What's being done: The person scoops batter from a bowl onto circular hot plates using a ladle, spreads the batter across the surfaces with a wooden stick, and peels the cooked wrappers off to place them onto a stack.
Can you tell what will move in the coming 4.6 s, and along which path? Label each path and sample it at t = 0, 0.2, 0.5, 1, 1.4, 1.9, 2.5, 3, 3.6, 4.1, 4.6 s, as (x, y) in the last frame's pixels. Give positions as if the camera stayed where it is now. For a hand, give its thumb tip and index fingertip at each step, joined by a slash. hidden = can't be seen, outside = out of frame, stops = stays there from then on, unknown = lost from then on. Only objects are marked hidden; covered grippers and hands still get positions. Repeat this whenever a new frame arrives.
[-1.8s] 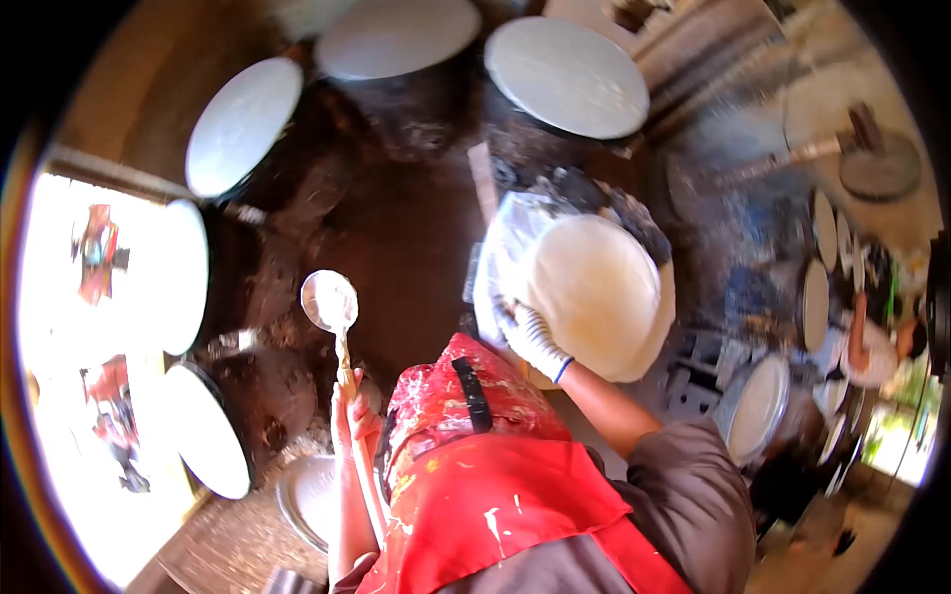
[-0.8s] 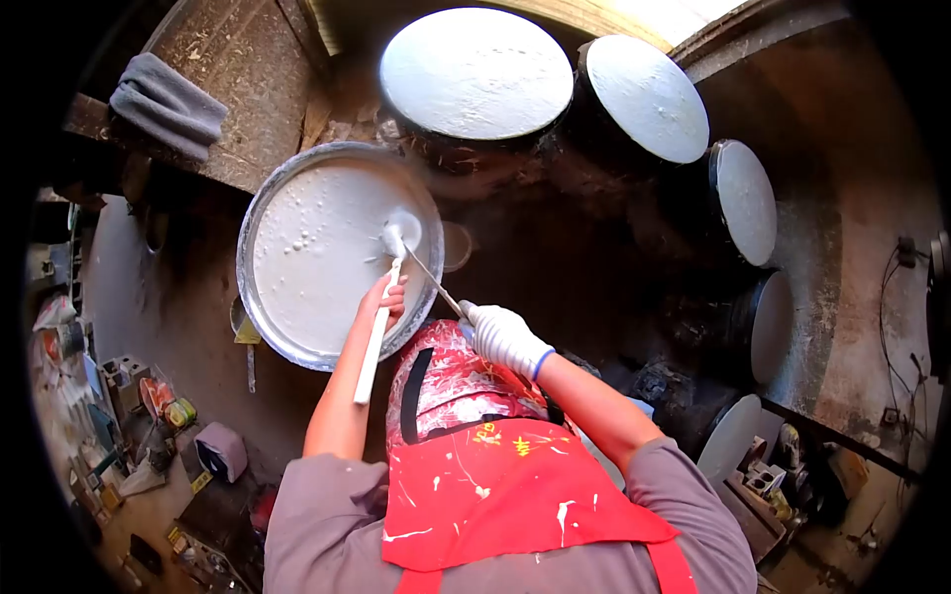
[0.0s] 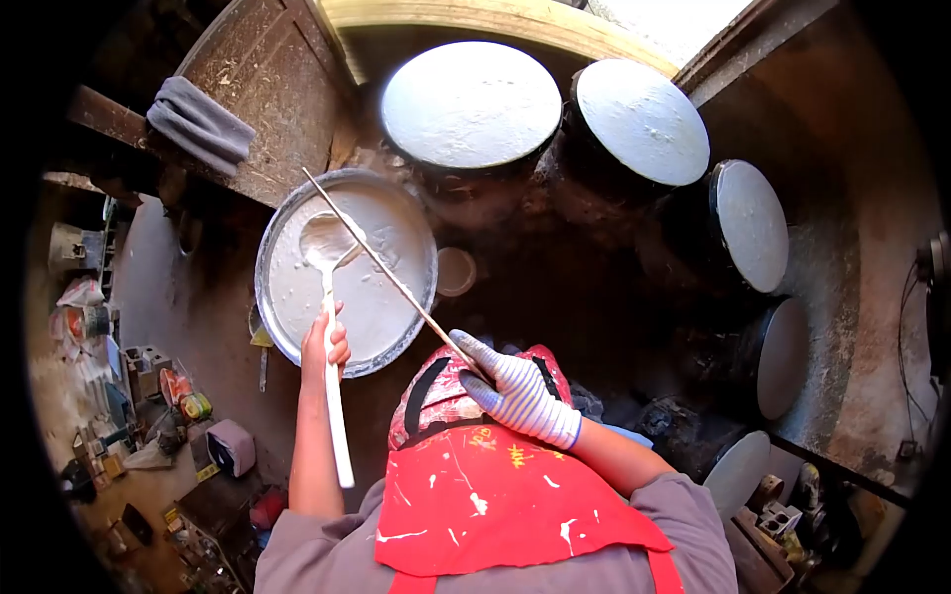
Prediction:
long-handled ladle: (330, 327) (347, 329) (439, 294) (779, 376) (780, 392) (804, 373) (811, 354) (805, 330) (795, 308) (797, 315) (791, 307)
flat wooden spreading stick: (395, 279) (431, 271) (576, 271) (780, 435) (770, 428) (772, 414) (788, 378) (787, 374) (790, 367) stops
left hand: (326, 312)/(342, 308) (341, 315)/(353, 316) (441, 287)/(450, 290) (787, 378)/(780, 382) (788, 403)/(785, 400) (800, 377)/(810, 381) (807, 356)/(816, 361) (805, 335)/(812, 336) (799, 317)/(800, 312) (802, 322)/(799, 319) (799, 309)/(795, 308)
right hand: (473, 381)/(462, 334) (486, 367)/(481, 326) (583, 375)/(586, 348) (741, 465)/(757, 463) (742, 438)/(753, 441) (753, 400)/(755, 409) (786, 369)/(781, 378) (778, 367)/(776, 372) (775, 372)/(775, 373) (777, 376)/(776, 374) (777, 391)/(778, 387)

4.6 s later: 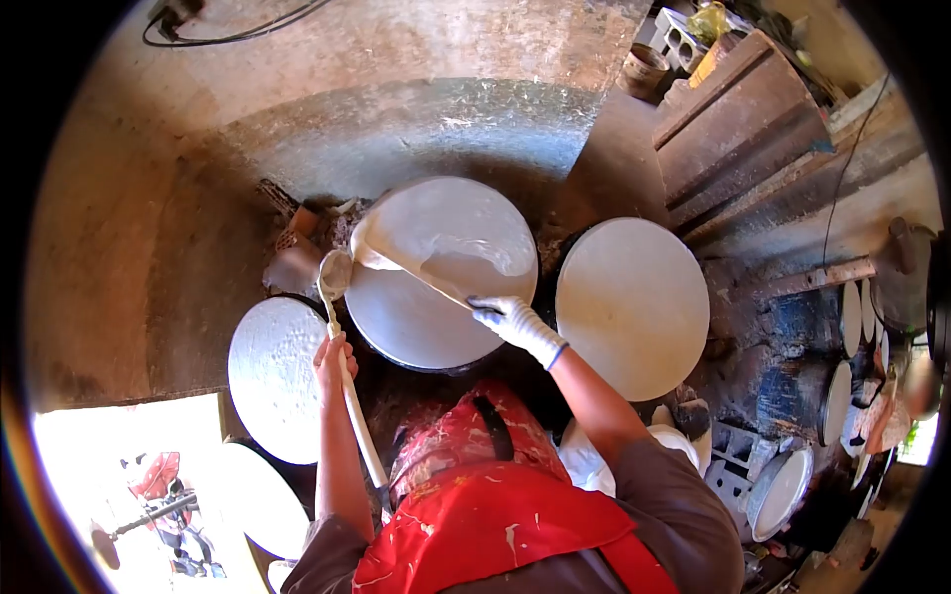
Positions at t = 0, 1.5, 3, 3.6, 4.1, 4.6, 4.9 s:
long-handled ladle: (343, 361) (347, 413) (320, 460) (353, 461) (368, 466) (383, 464) (373, 452)
flat wooden spreading stick: (428, 279) (446, 310) (469, 389) (456, 380) (532, 316) (503, 342) (528, 329)
left hand: (341, 334)/(343, 332) (346, 400)/(351, 395) (317, 465)/(326, 442) (352, 469)/(358, 443) (371, 476)/(372, 448) (386, 476)/(387, 449) (373, 461)/(378, 433)
right hand: (480, 310)/(475, 298) (508, 296)/(498, 287) (476, 416)/(471, 426) (495, 418)/(499, 426) (551, 352)/(557, 368) (544, 389)/(546, 391) (556, 381)/(553, 388)

